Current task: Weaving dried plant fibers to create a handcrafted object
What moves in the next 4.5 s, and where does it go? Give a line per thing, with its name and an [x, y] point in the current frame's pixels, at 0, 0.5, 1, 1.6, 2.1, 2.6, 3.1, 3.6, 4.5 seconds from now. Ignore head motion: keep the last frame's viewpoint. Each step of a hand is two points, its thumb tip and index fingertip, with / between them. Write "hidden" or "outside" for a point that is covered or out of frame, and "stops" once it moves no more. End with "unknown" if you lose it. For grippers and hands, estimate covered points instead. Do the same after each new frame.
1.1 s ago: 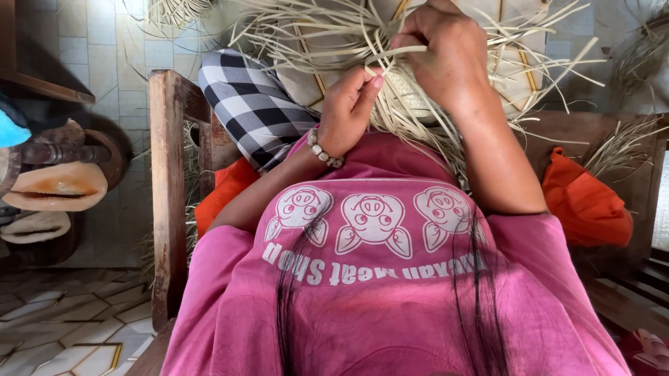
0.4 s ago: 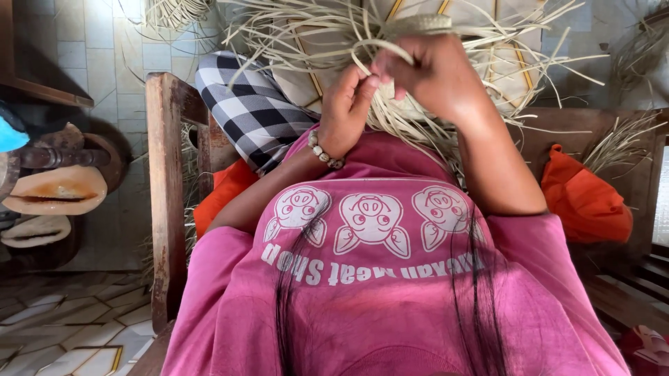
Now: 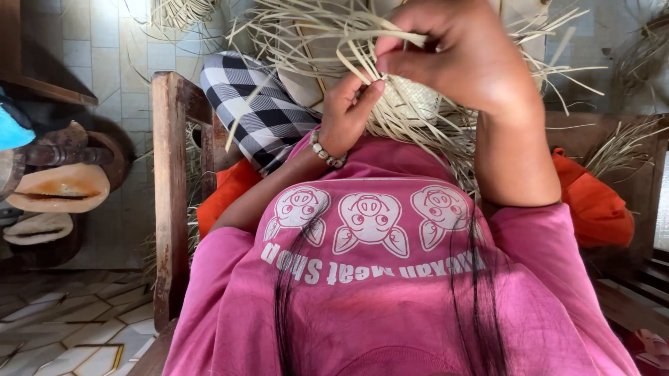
partly woven straw basket with loose strands: [410, 84] [410, 82] [404, 63] [411, 59] [409, 62] [406, 70] [403, 66] [409, 65] [406, 81]
left hand: [381, 85]/[377, 93] [386, 88]/[378, 90] [374, 73]/[372, 75] [377, 77]/[375, 76] [377, 76]/[372, 64] [370, 76]/[369, 66] [371, 73]/[371, 74] [373, 75]/[373, 80] [378, 81]/[377, 77]
right hand: [380, 63]/[387, 48] [373, 41]/[374, 41] [392, 121]/[391, 113] [386, 86]/[396, 86] [376, 61]/[369, 54] [376, 57]/[372, 58] [376, 125]/[372, 114] [391, 103]/[387, 97] [379, 64]/[380, 60]

